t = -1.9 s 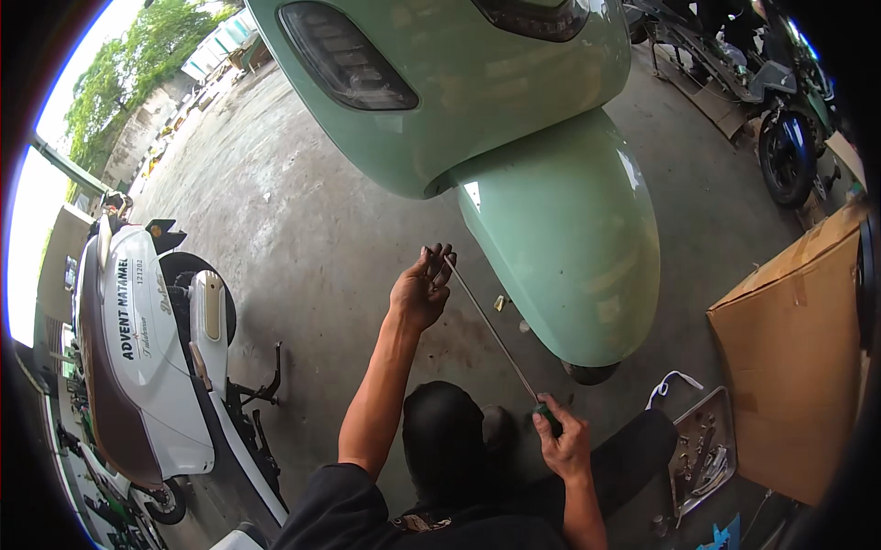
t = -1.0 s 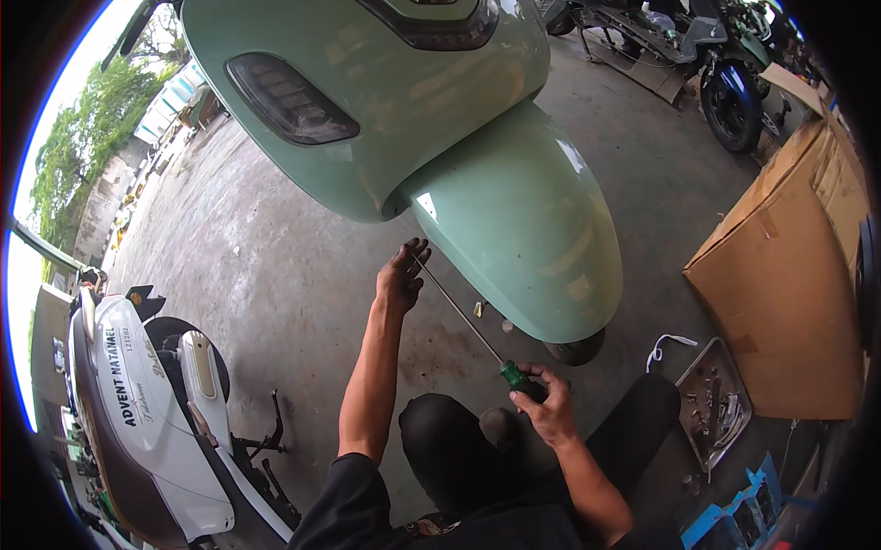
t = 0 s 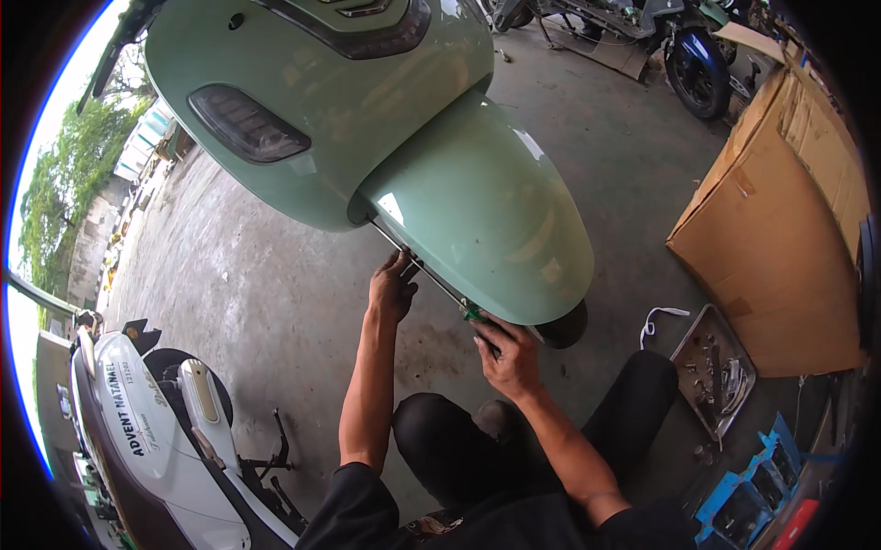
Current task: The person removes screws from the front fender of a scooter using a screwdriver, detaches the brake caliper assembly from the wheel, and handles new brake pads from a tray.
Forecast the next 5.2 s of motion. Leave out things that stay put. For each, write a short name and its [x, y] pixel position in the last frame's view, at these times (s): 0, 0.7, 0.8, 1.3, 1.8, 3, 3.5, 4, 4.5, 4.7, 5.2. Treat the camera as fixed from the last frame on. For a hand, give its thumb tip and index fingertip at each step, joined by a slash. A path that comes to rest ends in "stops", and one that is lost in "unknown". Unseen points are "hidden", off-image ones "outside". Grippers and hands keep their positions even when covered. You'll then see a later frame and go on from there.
left hand: [402, 251]/[408, 244] [407, 250]/[414, 248] [405, 251]/[412, 250] [428, 265]/[439, 272] [436, 269]/[445, 279] [428, 271]/[439, 273] [411, 300]/[412, 287] [410, 298]/[413, 288] [405, 288]/[421, 282] [402, 283]/[418, 283] [390, 269]/[403, 265]
right hand: [479, 337]/[474, 321] [500, 337]/[507, 338] [490, 342]/[508, 349] [495, 331]/[501, 352] [504, 329]/[511, 329] [497, 316]/[490, 319] [491, 321]/[487, 322] [493, 315]/[500, 304] [495, 317]/[485, 316] [474, 335]/[480, 310] [484, 308]/[482, 324]

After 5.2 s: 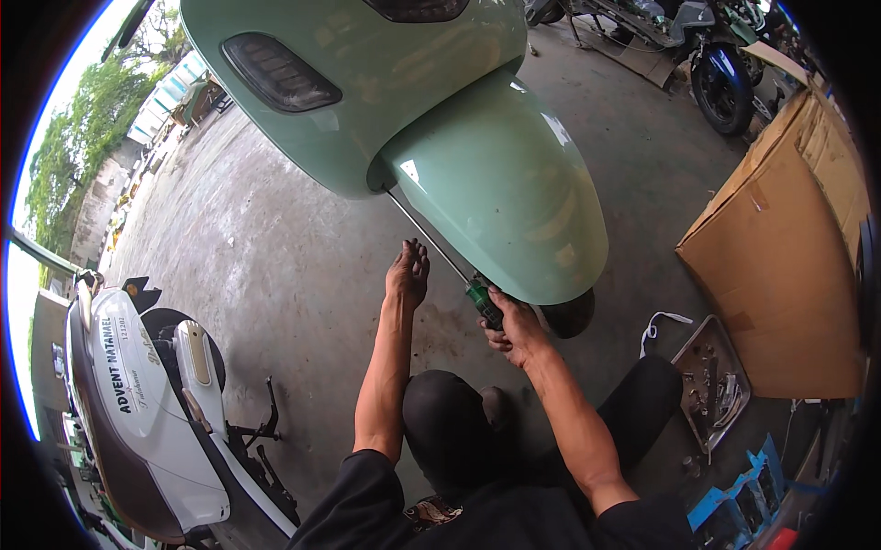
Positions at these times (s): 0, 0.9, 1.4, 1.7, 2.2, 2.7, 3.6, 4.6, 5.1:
long green-handled screwdriver: [447, 261] [469, 318] [471, 312] [453, 279] [445, 263] [442, 266] [479, 249] [501, 231] [519, 205]
left hand: [401, 243]/[414, 240] [390, 240]/[399, 240] [394, 223]/[405, 217] [382, 183]/[386, 170] [382, 192]/[390, 182] [443, 273]/[469, 276] [477, 244]/[497, 251] [506, 232]/[520, 229] [551, 220]/[567, 212]
right hand: [493, 288]/[489, 304] [509, 374]/[520, 354] [516, 380]/[520, 352] [484, 354]/[494, 320] [476, 324]/[482, 291] [489, 314]/[470, 309] [550, 336]/[554, 310] [556, 288]/[560, 289] [587, 249]/[593, 262]

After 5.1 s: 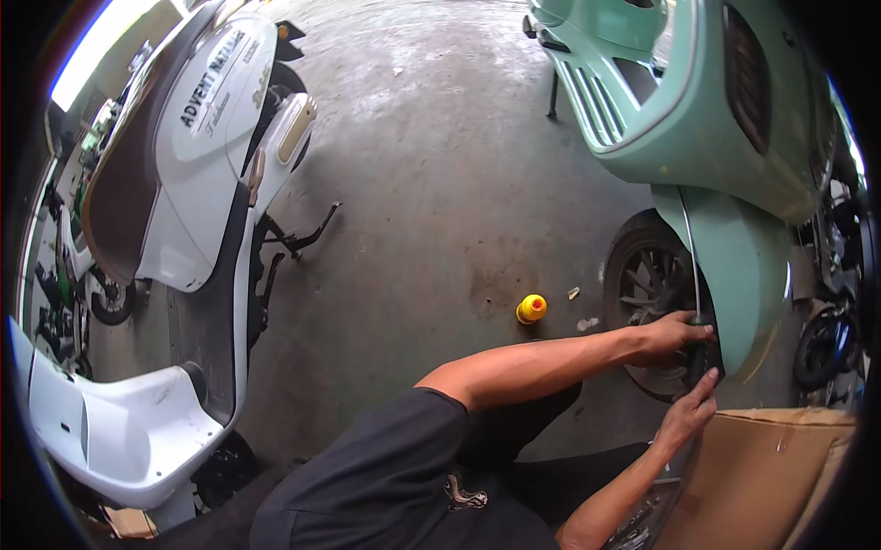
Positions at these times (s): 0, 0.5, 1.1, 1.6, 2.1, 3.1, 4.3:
long green-handled screwdriver: [698, 291] [717, 286] [695, 289] [685, 291] [691, 296] stops
left hand: [712, 325]/[715, 327] [723, 328]/[720, 323] [708, 324]/[703, 320] [692, 315]/[691, 317] [684, 313]/[683, 309] [688, 304]/[690, 308] [677, 275]/[685, 279]
right hand: [710, 366]/[696, 375] [733, 360]/[728, 363] [698, 359]/[703, 363] [690, 355]/[674, 365] [700, 360]/[690, 361] [699, 334]/[680, 339] [685, 314]/[671, 307]

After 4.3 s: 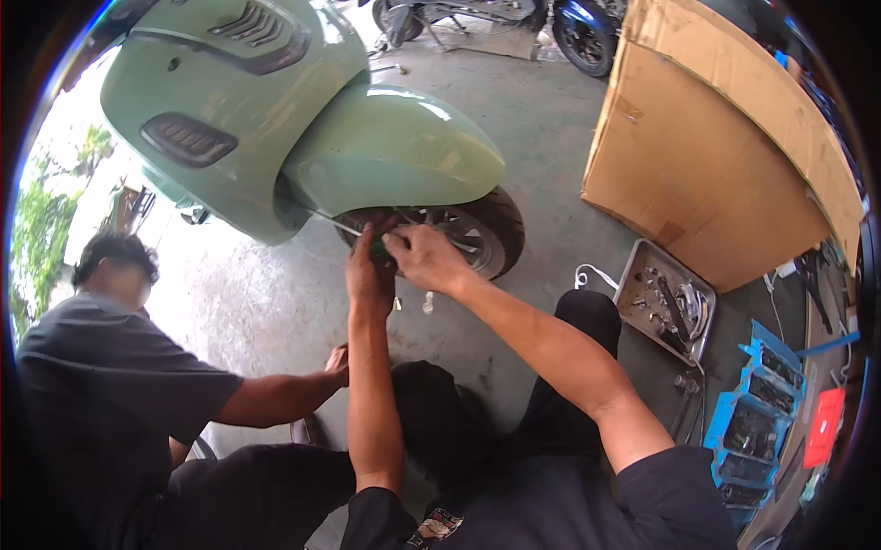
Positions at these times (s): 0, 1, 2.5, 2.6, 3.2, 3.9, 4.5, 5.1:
long green-handled screwdriver: [361, 235] [662, 299] stops
yellow plastic bottle: [382, 353] [382, 353] [382, 353] [382, 353] [382, 353] [378, 340] [488, 339] [554, 282]
mint green scooter: [282, 124] [282, 124] [275, 134] [275, 131] [289, 129] [268, 131] [248, 144] [248, 144]
left hand: [364, 229]/[379, 216] [242, 208]/[185, 205] [258, 237]/[266, 224] [252, 235]/[262, 210] [278, 295]/[282, 291] [386, 345]/[370, 331] [488, 356]/[485, 325] [548, 331]/[530, 275]
right hand: [385, 240]/[388, 245] [669, 340]/[677, 330] [464, 230]/[484, 189] [464, 230]/[484, 189] [466, 229]/[485, 183] [444, 289]/[473, 238] [544, 331]/[530, 298] [548, 304]/[553, 263]

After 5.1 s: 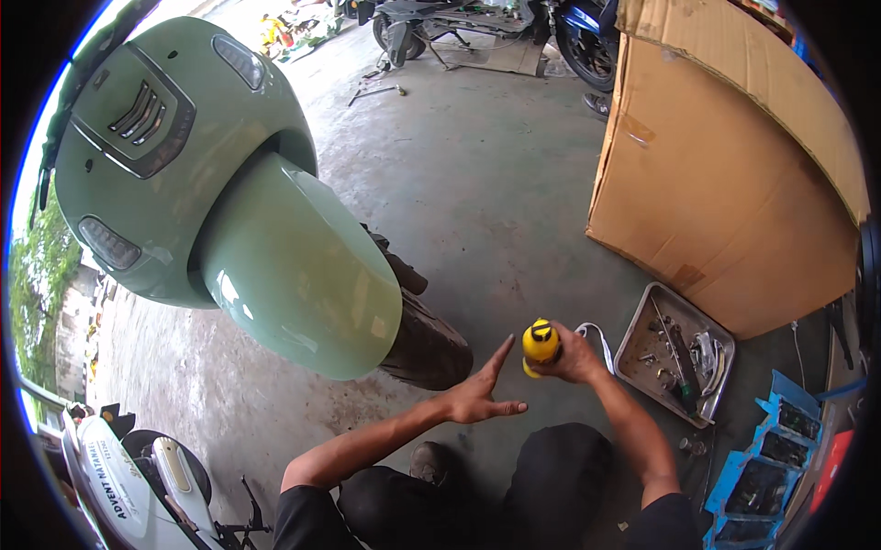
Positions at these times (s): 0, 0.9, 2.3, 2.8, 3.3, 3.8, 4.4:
yellow plastic bottle: [540, 346] [594, 278] stops
mint green scooter: [213, 192] [213, 192] [203, 179] [183, 209] [183, 224] [184, 207] [192, 238]
left hand: [523, 410]/[510, 340] [80, 340]/[78, 328] [33, 246]/[43, 236] [43, 273]/[49, 263] [54, 256]/[57, 252] [63, 247]/[64, 238] outside
right hand: [534, 368]/[544, 319] [553, 306]/[549, 315] [300, 292]/[316, 292] [239, 372]/[261, 354] [233, 372]/[253, 379] outside outside

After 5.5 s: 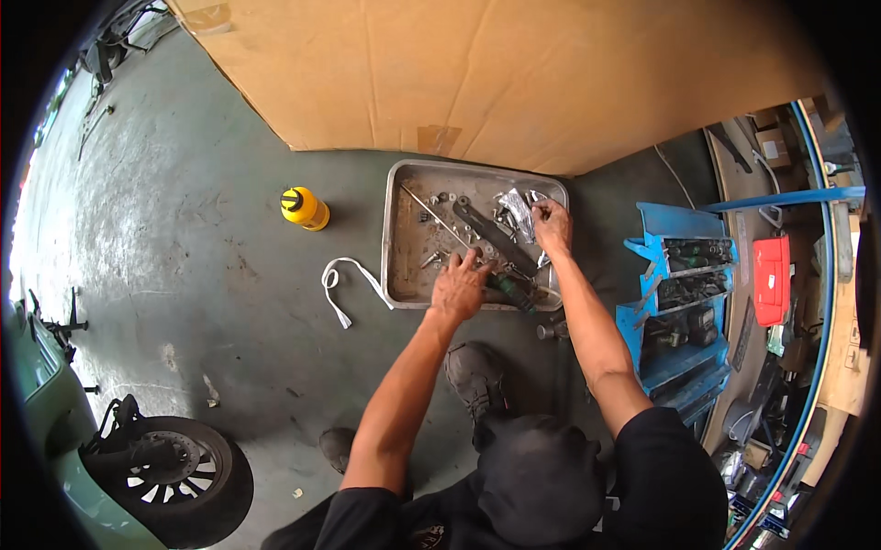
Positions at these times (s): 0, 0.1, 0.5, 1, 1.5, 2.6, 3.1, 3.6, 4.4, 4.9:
long green-handled screwdriver: [468, 249] [460, 265] [432, 274] [422, 268] stops
handful of small metal bolts: hidden hidden hidden [497, 228] [476, 278] [417, 255] [421, 266] [389, 248] [402, 255] [429, 264]
left hand: [484, 294]/[491, 264] [464, 293]/[471, 273] [428, 282]/[434, 271] [442, 261]/[449, 249] [469, 270]/[481, 275] [425, 257]/[433, 255] [427, 267]/[430, 265] [391, 250]/[397, 249] [407, 258]/[412, 254] [433, 271]/[430, 266]
right hand: [529, 211]/[534, 206] [524, 220]/[528, 210] [506, 229]/[513, 216] [498, 238]/[505, 226] [488, 284]/[489, 278] [488, 255]/[486, 245] [481, 268]/[484, 257] [518, 233]/[532, 220] [499, 255]/[504, 247] [469, 264]/[470, 253]

